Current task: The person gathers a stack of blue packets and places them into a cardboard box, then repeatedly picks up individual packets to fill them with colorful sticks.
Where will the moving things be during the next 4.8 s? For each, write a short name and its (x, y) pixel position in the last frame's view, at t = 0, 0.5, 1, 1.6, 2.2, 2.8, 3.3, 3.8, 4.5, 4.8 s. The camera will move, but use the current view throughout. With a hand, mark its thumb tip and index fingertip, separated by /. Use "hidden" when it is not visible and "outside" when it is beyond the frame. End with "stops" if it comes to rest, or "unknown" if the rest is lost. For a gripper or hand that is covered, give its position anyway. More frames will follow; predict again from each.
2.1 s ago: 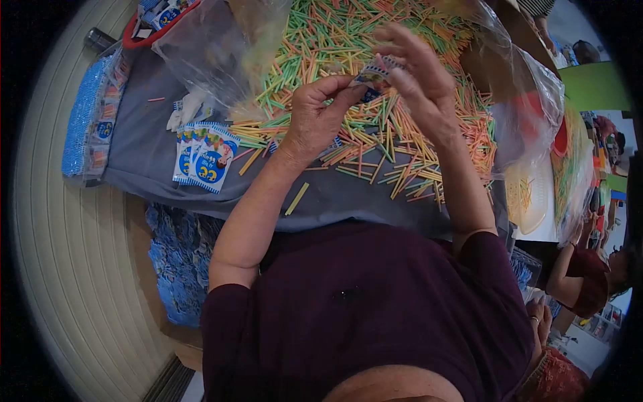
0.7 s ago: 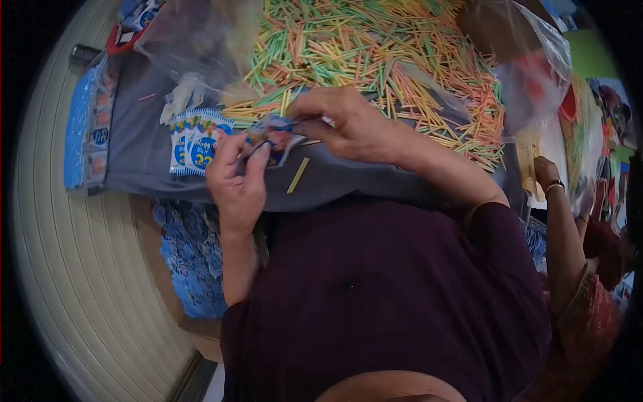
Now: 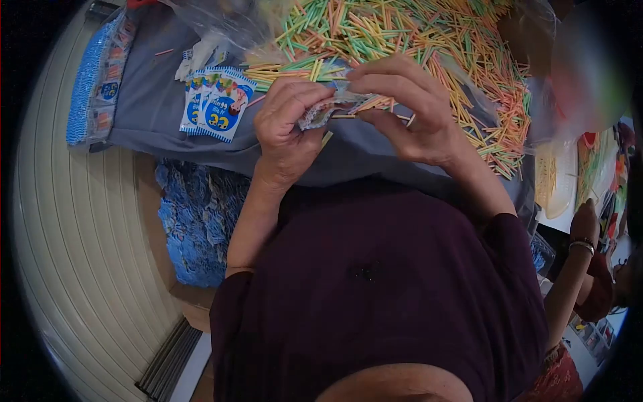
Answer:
blue and white candy packet: (327, 109) (342, 109) (363, 99) (349, 84) (357, 115) (396, 138) (415, 147) (415, 143) (421, 143) (404, 153)
left hand: (329, 109)/(331, 89) (335, 108)/(342, 95) (355, 107)/(355, 100) (341, 83)/(351, 74) (361, 114)/(359, 112) (401, 136)/(395, 131) (418, 145)/(405, 140) (396, 144)/(402, 137) (410, 142)/(410, 142) (410, 156)/(400, 149)
right hand: (364, 112)/(355, 92) (374, 124)/(377, 109) (389, 124)/(405, 118) (371, 82)/(380, 76) (398, 128)/(400, 118) (435, 148)/(443, 147) (446, 167)/(445, 158) (432, 151)/(436, 151) (438, 156)/(444, 148) (424, 162)/(436, 157)

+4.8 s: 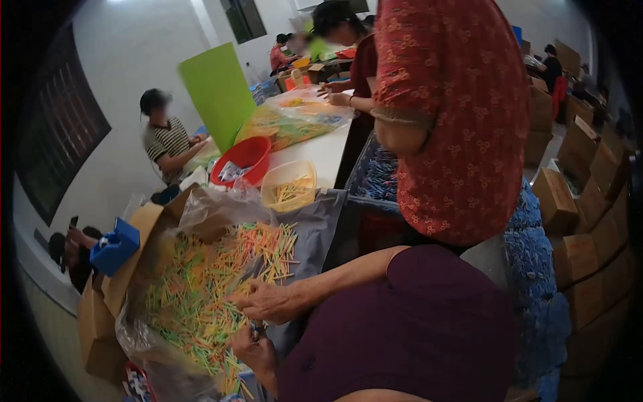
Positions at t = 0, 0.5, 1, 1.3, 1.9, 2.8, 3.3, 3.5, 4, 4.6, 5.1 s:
blue and white candy packet: (256, 330) (239, 372) (245, 373) (251, 369) (257, 370) (257, 368) (250, 363) (253, 366) (256, 371) outside outside
left hand: (258, 326)/(254, 331) (245, 368)/(239, 366) (250, 389)/(233, 377) (256, 380)/(238, 373) (263, 376)/(250, 369) (262, 374)/(249, 367) (254, 378)/(242, 372) (255, 377)/(241, 371) (261, 368)/(247, 369) outside (248, 360)/(239, 359)
right hand: (262, 318)/(252, 314) (224, 274)/(224, 274) (251, 354)/(228, 360) (234, 352)/(223, 355) (250, 360)/(244, 364) (257, 354)/(251, 358) (219, 299)/(216, 299) (227, 292)/(221, 292) (251, 363)/(239, 364) (238, 316)/(235, 312) (238, 303)/(239, 291)

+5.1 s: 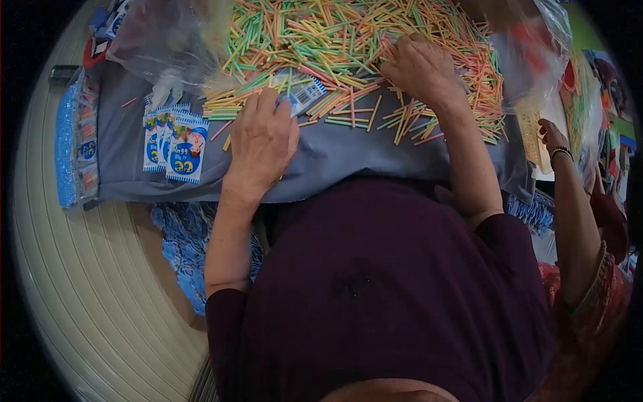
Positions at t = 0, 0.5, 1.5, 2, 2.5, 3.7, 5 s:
blue and white candy packet: (299, 96) (301, 106) (293, 107) (290, 104) (290, 97) (371, 38) (349, 82)
bunch of colorful sticks: hidden (408, 37) (409, 32) (410, 18) (415, 44) (418, 12) hidden
left hand: (292, 121)/(287, 108) (286, 124)/(287, 118) (281, 124)/(284, 113) (281, 124)/(281, 116) (285, 121)/(281, 112) (366, 57)/(365, 44) (327, 98)/(323, 77)
right hand: (385, 64)/(402, 58) (413, 55)/(416, 48) (380, 40)/(385, 40) (402, 18)/(397, 20) (400, 28)/(371, 48) (375, 10)/(352, 8) (417, 49)/(414, 42)

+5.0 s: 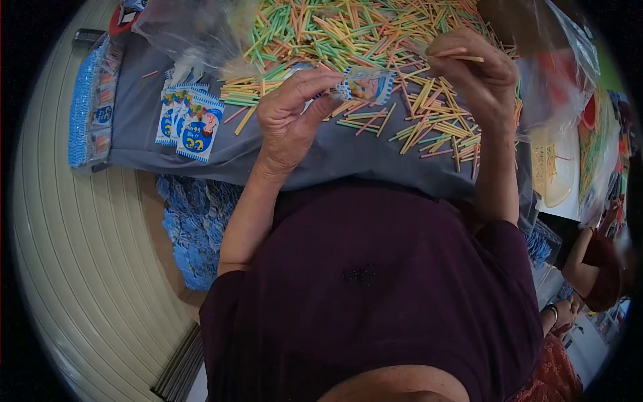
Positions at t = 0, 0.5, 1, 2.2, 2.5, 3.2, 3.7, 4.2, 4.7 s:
blue and white candy packet: (364, 87) (366, 79) (358, 83) (200, 116) (205, 122) stops
blue and white candy packet: (294, 73) (294, 73) (294, 73) (294, 73) (294, 73) (314, 79) (304, 90) (306, 84) (292, 92)
bunch of colorful sticks: hidden hidden hidden hidden hidden hidden hidden (449, 13) outside
few yellow and orange sticks: (460, 55) (400, 66) hidden hidden hidden hidden hidden hidden hidden
left hand: (339, 100)/(338, 80) (355, 95)/(358, 78) (343, 91)/(349, 78) (200, 121)/(190, 105) (302, 112)/(302, 98) (295, 114)/(302, 96) (297, 112)/(300, 100) (294, 114)/(298, 103) (290, 121)/(292, 113)
right hand: (436, 65)/(433, 57) (377, 75)/(359, 48) (378, 76)/(375, 57) (395, 55)/(390, 39) (458, 2)/outside (456, 31)/(457, 6) (466, 16)/(467, 2) (433, 8)/(429, 1) (427, 4)/(426, 1)

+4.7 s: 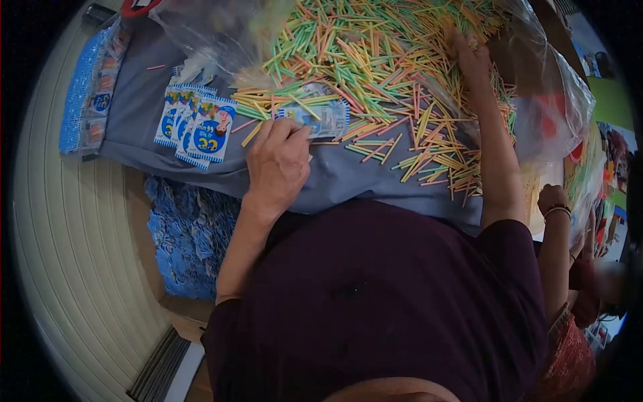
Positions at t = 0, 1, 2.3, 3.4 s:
blue and white candy packet: (316, 116) (353, 82) (339, 135) (299, 124)
bunch of colorful sticks: (449, 30) (392, 57) (335, 128) hidden
left hand: (302, 140)/(305, 133) (350, 98)/(347, 88) (305, 140)/(323, 128) (315, 129)/(319, 112)
right hand: (442, 40)/(440, 36) (363, 53)/(323, 56) (378, 117)/(375, 109) (331, 107)/(310, 94)

